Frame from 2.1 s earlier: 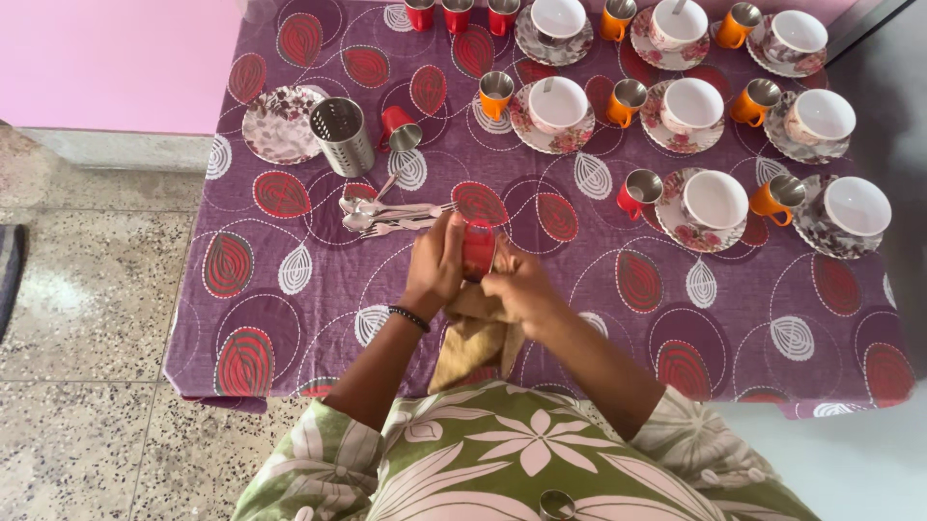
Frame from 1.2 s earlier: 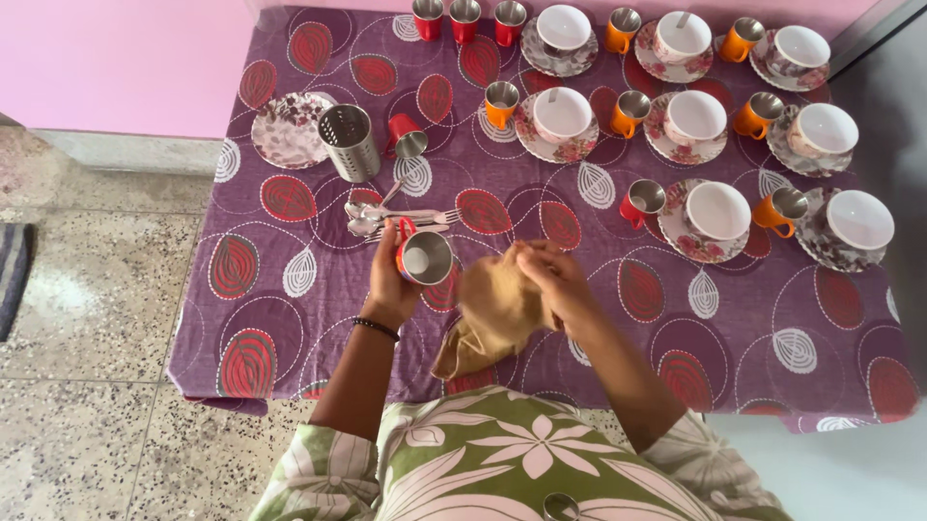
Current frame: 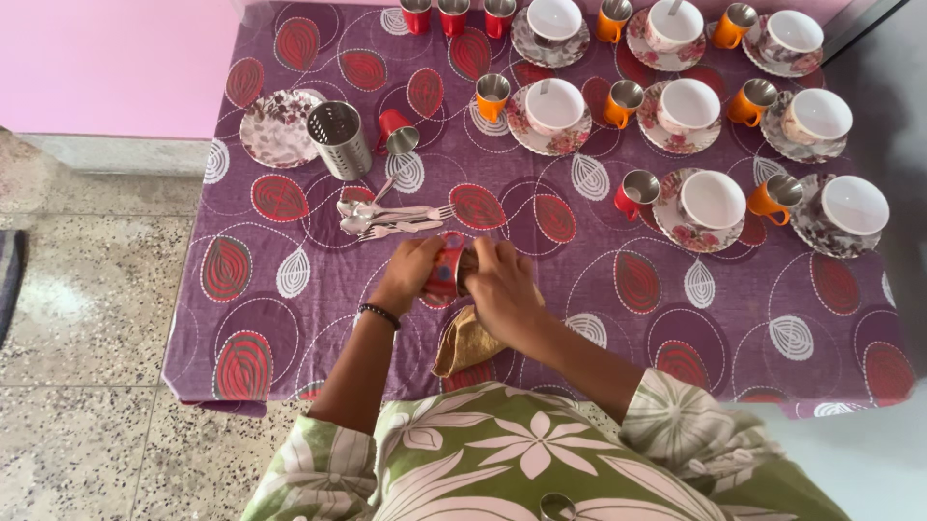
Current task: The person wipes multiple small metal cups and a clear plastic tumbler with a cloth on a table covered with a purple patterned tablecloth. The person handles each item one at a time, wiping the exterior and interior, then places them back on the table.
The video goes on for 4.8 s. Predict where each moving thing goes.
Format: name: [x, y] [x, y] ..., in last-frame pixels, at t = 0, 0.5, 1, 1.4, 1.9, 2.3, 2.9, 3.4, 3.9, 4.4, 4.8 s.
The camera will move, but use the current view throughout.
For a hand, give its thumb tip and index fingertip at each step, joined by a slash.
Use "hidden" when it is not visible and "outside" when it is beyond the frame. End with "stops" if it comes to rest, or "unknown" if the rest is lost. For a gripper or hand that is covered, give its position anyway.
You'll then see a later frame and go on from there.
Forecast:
red steel-lined cup: [449, 271] [439, 261] [441, 271] [446, 278] [444, 263] [428, 253] [436, 267] [420, 257] [445, 265] [438, 273] [427, 256]
tan cloth: [474, 333] [492, 316] [481, 329] [482, 333] [476, 334] [485, 299] [471, 335] [476, 302] [471, 332] [472, 333] [484, 289]
left hand: [435, 242]/[447, 259] [422, 224]/[442, 239] [445, 238]/[455, 267] [442, 247]/[453, 263] [430, 234]/[442, 252] [398, 229]/[414, 231] [429, 239]/[444, 255] [391, 228]/[416, 229] [427, 246]/[435, 254] [428, 244]/[439, 256] [405, 250]/[402, 228]
right hand: [481, 300]/[478, 297] [508, 267]/[499, 244] [493, 282]/[478, 274] [474, 312]/[469, 306] [471, 282]/[467, 277] [502, 258]/[477, 240] [470, 287]/[468, 282] [491, 269]/[461, 233] [454, 300]/[447, 285] [462, 301]/[447, 282] [511, 237]/[511, 215]

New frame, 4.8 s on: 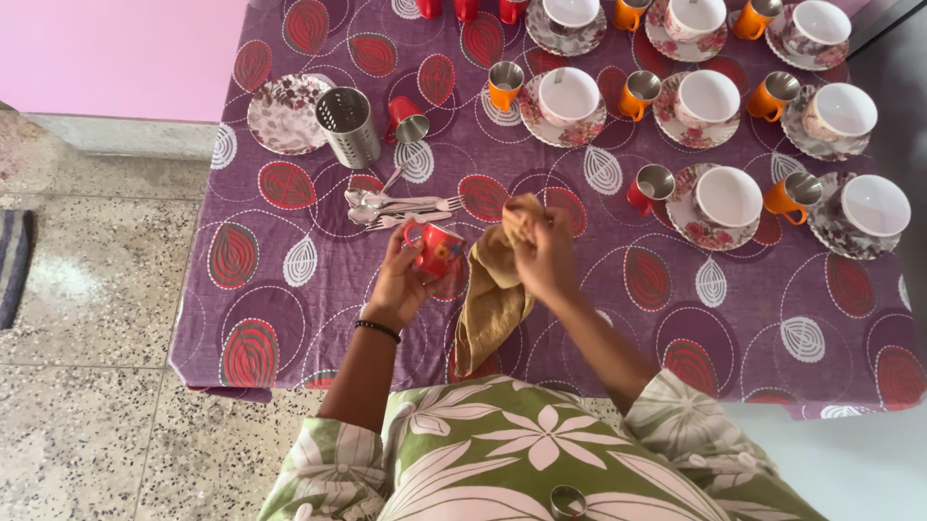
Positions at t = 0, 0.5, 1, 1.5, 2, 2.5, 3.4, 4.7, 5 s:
red steel-lined cup: [437, 252] [423, 220] [444, 236] [483, 238] [488, 258] [489, 263] [493, 262] [480, 233] [487, 236]
tan cloth: [494, 287] [484, 291] [526, 232] [497, 209] [521, 243] [517, 236] [523, 236] [517, 220] [524, 225]
left hand: [416, 245]/[413, 222] [398, 228]/[403, 202] [424, 217]/[429, 233] [449, 212]/[479, 248] [443, 220]/[466, 244] [451, 214]/[475, 247] [457, 205]/[476, 240] [488, 205]/[468, 227] [502, 215]/[482, 227]
right hand: [523, 235]/[524, 213] [471, 339]/[453, 312] [527, 232]/[533, 206] [475, 244]/[495, 199] [517, 216]/[500, 215] [505, 230]/[500, 206] [525, 221]/[503, 217] [522, 243]/[531, 198] [524, 235]/[534, 198]

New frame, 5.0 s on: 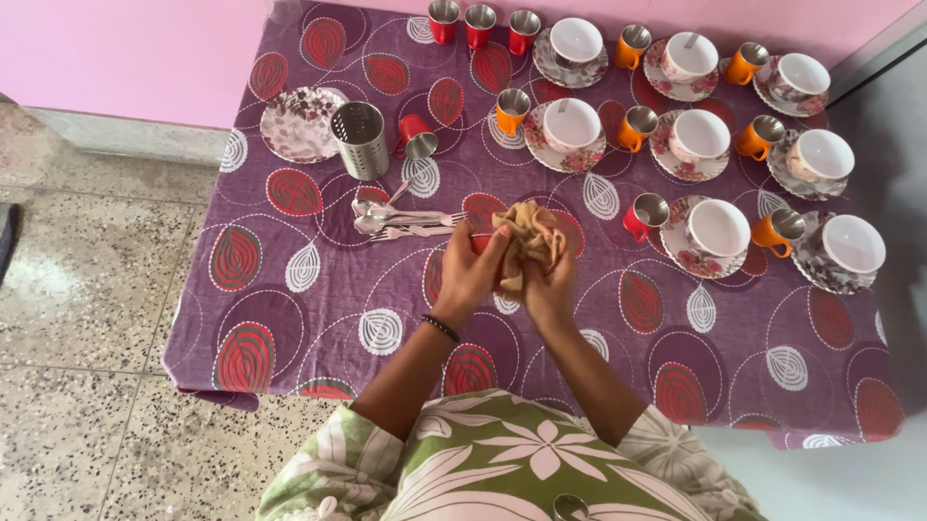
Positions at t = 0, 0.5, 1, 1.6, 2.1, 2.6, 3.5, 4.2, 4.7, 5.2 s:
red steel-lined cup: [488, 250] [498, 242] [488, 238] [392, 212] [382, 91] outside outside stops
tan cloth: [526, 242] [528, 247] [523, 245] [485, 299] [479, 283] stops
left hand: [503, 231]/[483, 241] [474, 220]/[488, 237] [463, 215]/[476, 233] [429, 224]/[396, 224] [432, 170]/[412, 124] [390, 34]/outside [388, 11]/outside [382, 15]/outside [391, 26]/[398, 15] [390, 113]/[393, 79]
right hand: [524, 251]/[535, 216] [506, 261]/[541, 232] [507, 260]/[524, 229] [456, 345]/[443, 313] [452, 140]/[455, 141] [416, 34]/[412, 39] [389, 26]/[399, 7] [400, 40]/[405, 18] [407, 133]/[391, 95] [404, 145]/[413, 107]

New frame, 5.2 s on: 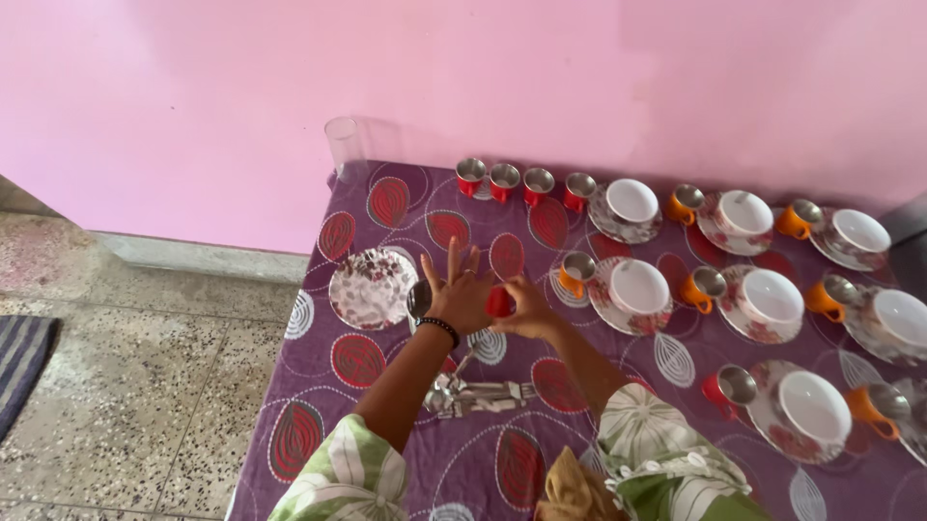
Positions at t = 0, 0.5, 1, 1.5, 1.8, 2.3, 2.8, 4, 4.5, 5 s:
red steel-lined cup: [500, 302] [520, 327] [532, 377] [535, 417] [558, 423] [531, 424] [536, 437] [526, 436] [549, 407] [529, 422]
tan cloth: [575, 491] [575, 491] [577, 439] [589, 406] [555, 427] [564, 429] [551, 399] [573, 395] [512, 463] [547, 436]
left hand: [489, 320]/[490, 279] [525, 366]/[528, 296] [534, 395]/[507, 348] [547, 435]/[523, 372] [572, 430]/[553, 377] [512, 400]/[516, 390] [535, 422]/[530, 419] [519, 384]/[530, 411] [541, 383]/[538, 376] [510, 362]/[525, 375]
right hand: [490, 331]/[497, 286] [538, 301]/[516, 299] [552, 434]/[560, 390] [640, 398]/[657, 388] [571, 438]/[583, 400] [600, 425]/[608, 406] [562, 430]/[545, 432] [542, 431]/[542, 419] [565, 378]/[542, 372] [558, 429]/[560, 399]

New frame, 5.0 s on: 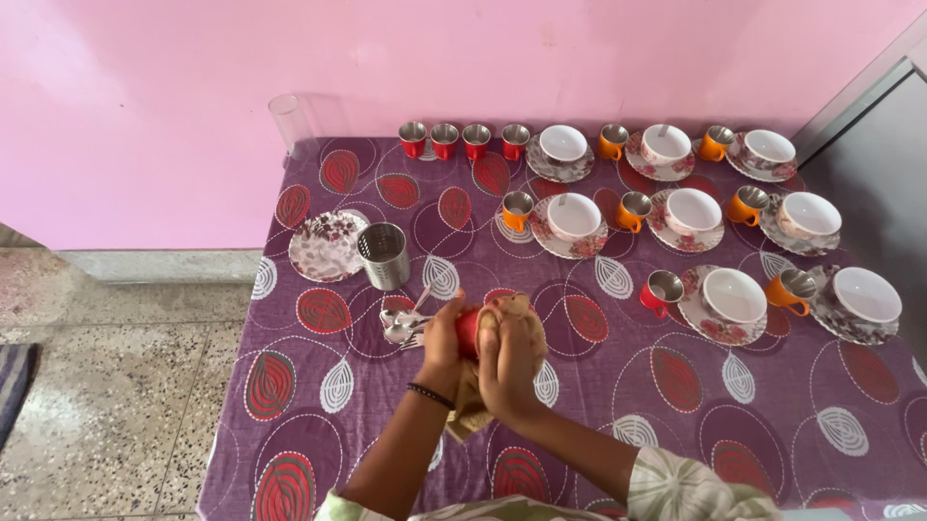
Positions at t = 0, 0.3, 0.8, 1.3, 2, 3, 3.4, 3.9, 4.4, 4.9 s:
red steel-lined cup: [469, 333] [480, 337] [480, 349] [472, 324] [452, 327] [464, 349] [465, 352] [460, 339] [470, 381] [482, 372]
tan cloth: [500, 362] [475, 393] [490, 408] [486, 391] [479, 389] [493, 397] [488, 384] [488, 369] [497, 377] [518, 341]
left hand: [457, 296]/[472, 306] [472, 298]/[467, 317] [470, 313]/[468, 328] [469, 311]/[460, 306] [450, 317]/[451, 329] [440, 330]/[462, 326] [440, 325]/[461, 327] [459, 328]/[459, 326] [483, 341]/[495, 359] [484, 333]/[486, 338]
right hand: [492, 331]/[495, 310] [503, 328]/[493, 312] [503, 329]/[488, 324] [500, 326]/[495, 303] [471, 369]/[474, 326] [516, 338]/[515, 319] [495, 389]/[492, 369] [492, 343]/[487, 317] [474, 401]/[491, 344] [507, 339]/[512, 329]

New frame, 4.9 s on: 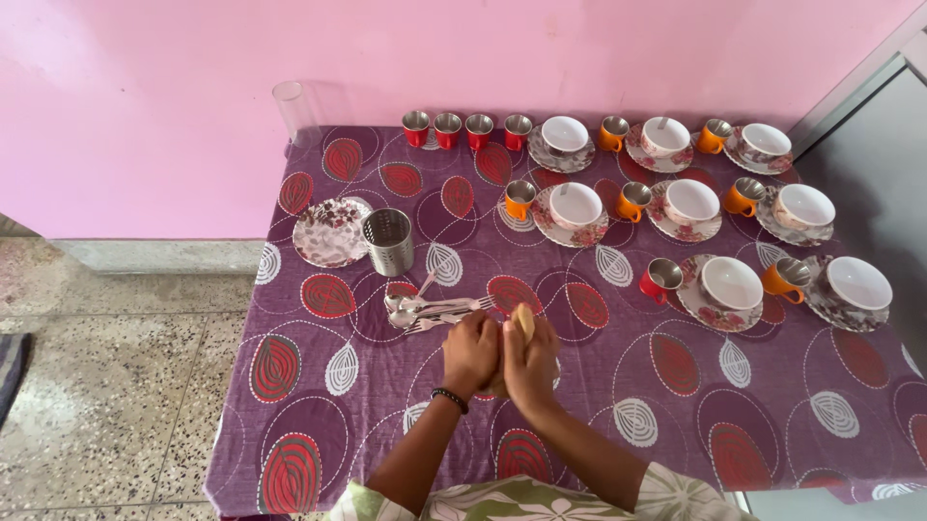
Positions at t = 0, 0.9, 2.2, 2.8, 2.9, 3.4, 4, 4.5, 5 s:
red steel-lined cup: [487, 357] [508, 340] [497, 330] [510, 339] [504, 336] hidden hidden [491, 337] [501, 347]
tan cloth: [523, 327] [533, 296] [526, 330] [525, 353] [521, 351] [497, 343] [516, 343] [516, 367] [534, 334]
left hand: [489, 320]/[491, 325] [494, 326]/[498, 319] [457, 298]/[481, 329] [502, 315]/[490, 340] [491, 308]/[484, 337] [473, 301]/[493, 307] [496, 314]/[496, 323] [468, 299]/[483, 324] [482, 304]/[481, 330]
right hand: [512, 325]/[516, 316] [557, 283]/[539, 279] [520, 305]/[501, 295] [534, 294]/[500, 300] [526, 304]/[501, 299] [477, 392]/[505, 292] [495, 375]/[509, 310] [501, 355]/[495, 329] [518, 331]/[519, 310]

